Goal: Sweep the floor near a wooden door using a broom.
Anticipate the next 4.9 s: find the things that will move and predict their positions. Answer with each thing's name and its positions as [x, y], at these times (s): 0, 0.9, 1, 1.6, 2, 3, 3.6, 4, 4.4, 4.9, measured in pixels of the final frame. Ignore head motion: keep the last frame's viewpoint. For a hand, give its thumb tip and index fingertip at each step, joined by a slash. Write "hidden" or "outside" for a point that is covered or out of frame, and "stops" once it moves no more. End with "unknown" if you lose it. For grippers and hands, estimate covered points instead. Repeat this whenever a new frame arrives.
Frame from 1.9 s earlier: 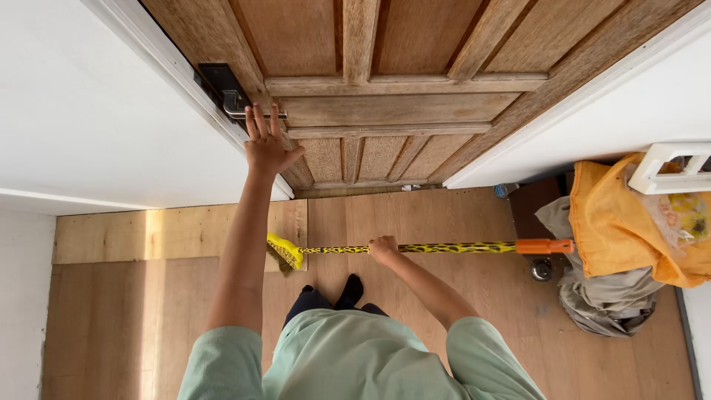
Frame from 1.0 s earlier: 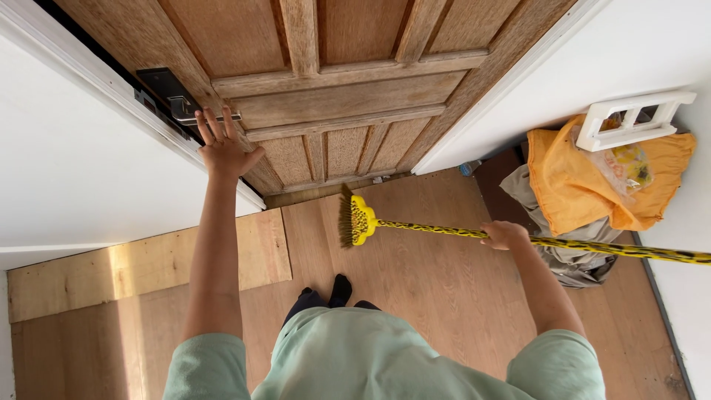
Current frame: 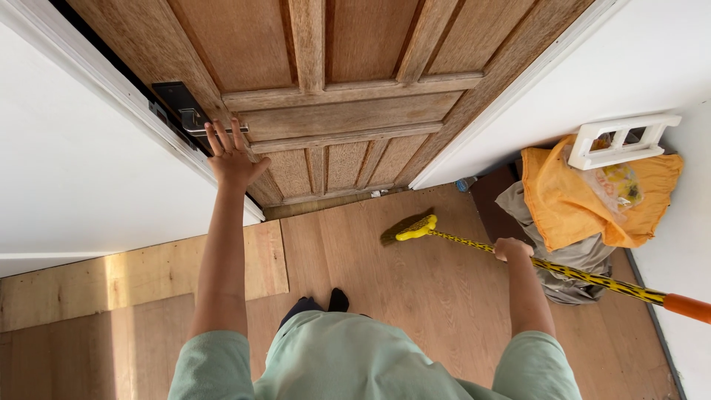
yellow broom with black pattern and orange tip: [509, 254] [366, 244] [371, 243] [470, 291] [472, 310] [502, 265] [438, 267] [339, 267] [437, 280] [424, 260]
wooden panel door: [353, 90] [353, 92] [355, 92] [350, 87] [348, 77] [347, 89] [348, 88] [350, 87] [345, 80] [338, 84]
left hand: [271, 160]/[233, 120] [272, 159]/[245, 114] [271, 158]/[244, 112] [270, 145]/[240, 100] [261, 128]/[232, 85] [259, 152]/[222, 113] [255, 148]/[223, 110] [256, 146]/[230, 108] [247, 128]/[224, 138] [253, 136]/[226, 137]
right hand: [494, 253]/[496, 251] [352, 250]/[350, 243] [357, 251]/[355, 247] [464, 286]/[465, 283] [455, 304]/[455, 300] [486, 264]/[488, 256] [419, 271]/[418, 263] [327, 274]/[329, 270] [421, 283]/[423, 269] [413, 258]/[413, 257]

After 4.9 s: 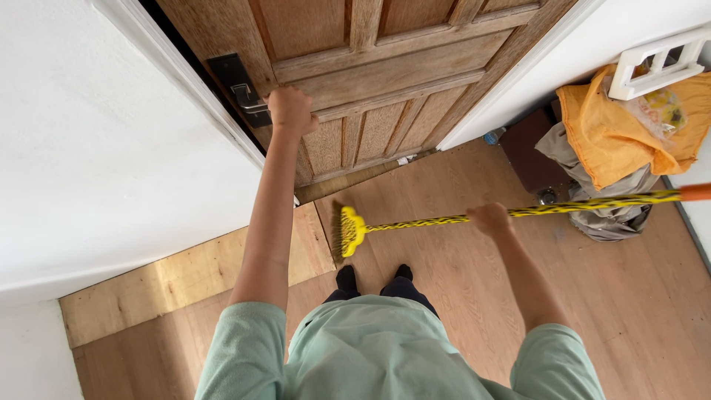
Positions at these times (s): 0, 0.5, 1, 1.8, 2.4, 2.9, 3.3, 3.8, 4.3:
yellow broom with black pattern and orange tip: [487, 217] [352, 228] [507, 186] [395, 191] [507, 184] [430, 175] [371, 200] [339, 210] [390, 191]
left hand: [312, 114]/[288, 118] [300, 125]/[296, 83] [298, 123]/[295, 84] [307, 134]/[305, 91] [313, 134]/[310, 90] [313, 134]/[307, 92] [315, 129]/[305, 93] [386, 153]/[373, 157] [352, 172]/[341, 176]
right hand: [475, 216]/[473, 216] [346, 230]/[348, 231] [500, 186]/[499, 189] [385, 194]/[386, 197] [498, 191]/[494, 185] [433, 183]/[433, 179] [368, 207]/[371, 206] [321, 217]/[320, 209] [376, 201]/[374, 191]

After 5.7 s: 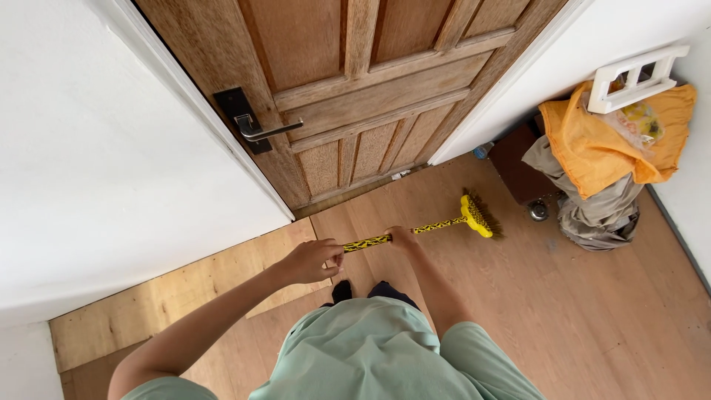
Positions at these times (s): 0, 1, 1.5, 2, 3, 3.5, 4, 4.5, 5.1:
yellow broom with black pattern and orange tip: [398, 236] [413, 224] [431, 225] [407, 238] [433, 215] [293, 262] [350, 239] [389, 243] [314, 251]
left hand: [341, 268]/[333, 263] [435, 224]/[421, 202] [403, 237]/[386, 236] [463, 260]/[419, 232] [411, 246]/[395, 232] [322, 243]/[288, 237] [353, 235]/[333, 210] [330, 294]/[324, 274] [252, 254]/[260, 263]
right hand: [389, 238]/[387, 239] [382, 231]/[385, 230] [398, 233]/[402, 235] [363, 265]/[356, 263] [418, 222]/[422, 225] [262, 266]/[262, 252] [328, 240]/[332, 240] [376, 242]/[379, 245] [279, 264]/[275, 260]

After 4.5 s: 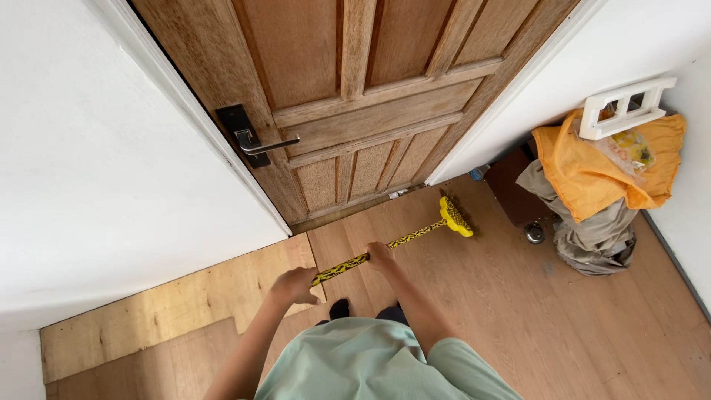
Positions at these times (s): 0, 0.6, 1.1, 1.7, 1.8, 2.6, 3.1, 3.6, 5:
yellow broom with black pattern and orange tip: [378, 253] [299, 260] [418, 240] [418, 231] [413, 240] [432, 241] [307, 270] [254, 280] [268, 262]
left hand: [317, 305]/[311, 284] [233, 261]/[240, 270] [377, 256]/[375, 251] [396, 229]/[390, 227] [411, 223]/[414, 227] [393, 257]/[395, 255] [214, 307]/[201, 301] [183, 286]/[220, 252] [229, 206]/[236, 208]
right hand: [365, 253]/[369, 256] [265, 272]/[261, 269] [397, 246]/[398, 248] [380, 240]/[389, 244] [365, 249]/[375, 255] [404, 241]/[409, 245] [294, 276]/[298, 275] [244, 283]/[244, 282] [251, 260]/[266, 265]

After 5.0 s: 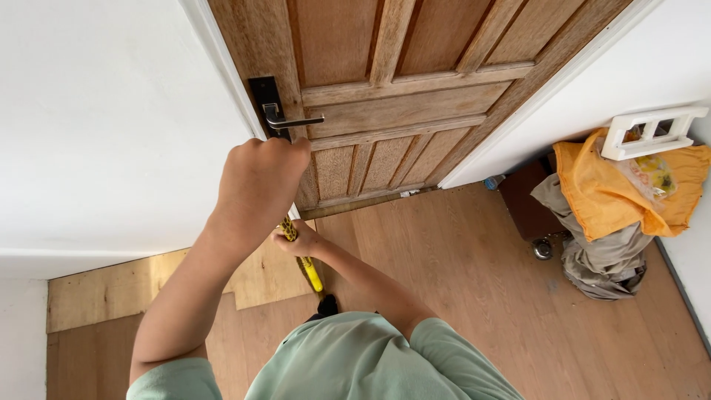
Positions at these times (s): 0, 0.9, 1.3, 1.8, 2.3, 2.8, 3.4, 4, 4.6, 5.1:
yellow broom with black pattern and orange tip: [294, 237] [397, 229] [282, 250] [329, 231] [356, 226] [242, 255] [321, 244] [411, 227] [368, 224] [391, 210]
left hand: [274, 173]/[281, 174] [330, 218]/[330, 218] [148, 218]/[174, 231] [285, 190]/[285, 215] [260, 183]/[261, 212] [163, 194]/[173, 228] [197, 201]/[212, 231] [307, 212]/[323, 223] [423, 186]/[413, 180] [351, 163]/[352, 167]
right hand: [274, 237]/[286, 243] [383, 235]/[385, 236] [262, 258]/[276, 260] [312, 232]/[320, 235] [341, 227]/[353, 233] [223, 263]/[244, 265] [300, 252]/[309, 251] [389, 236]/[386, 227] [339, 233]/[338, 221] [365, 216]/[366, 204]

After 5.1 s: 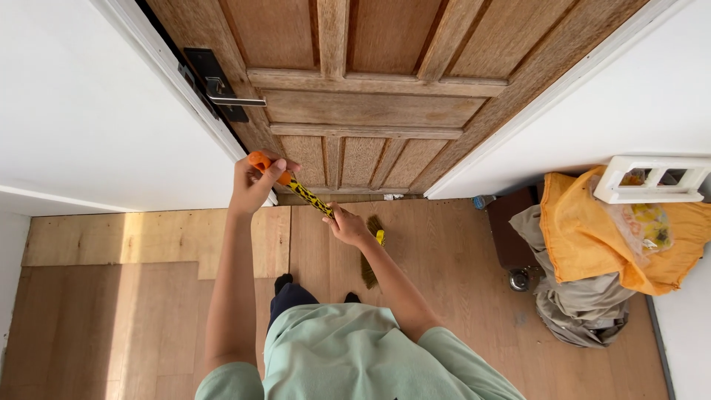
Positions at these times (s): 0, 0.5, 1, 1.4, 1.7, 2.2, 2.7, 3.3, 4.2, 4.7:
yellow broom with black pattern and orange tip: [340, 218] [378, 201] [390, 178] [327, 193] [282, 215] [327, 221] [403, 196] [407, 197] [406, 254] [318, 282]
wooden panel door: [372, 83] [372, 83] [373, 88] [373, 79] [369, 75] [367, 73] [366, 71] [380, 69] [388, 97] [388, 97]
left hand: [283, 162]/[286, 166] [297, 137]/[293, 124] [259, 112]/[264, 106] [260, 110]/[258, 103] [253, 104]/[255, 99] [258, 109]/[258, 104] [259, 109]/[257, 103] [252, 116]/[251, 91] [287, 138]/[279, 108] [330, 280]/[316, 298]
right hand: [324, 217]/[329, 204] [365, 196]/[374, 189] [389, 154]/[389, 175] [313, 179]/[322, 196] [262, 208]/[277, 218] [311, 216]/[313, 219] [390, 176]/[394, 197] [405, 174]/[403, 195] [389, 247]/[390, 253] [296, 258]/[305, 261]

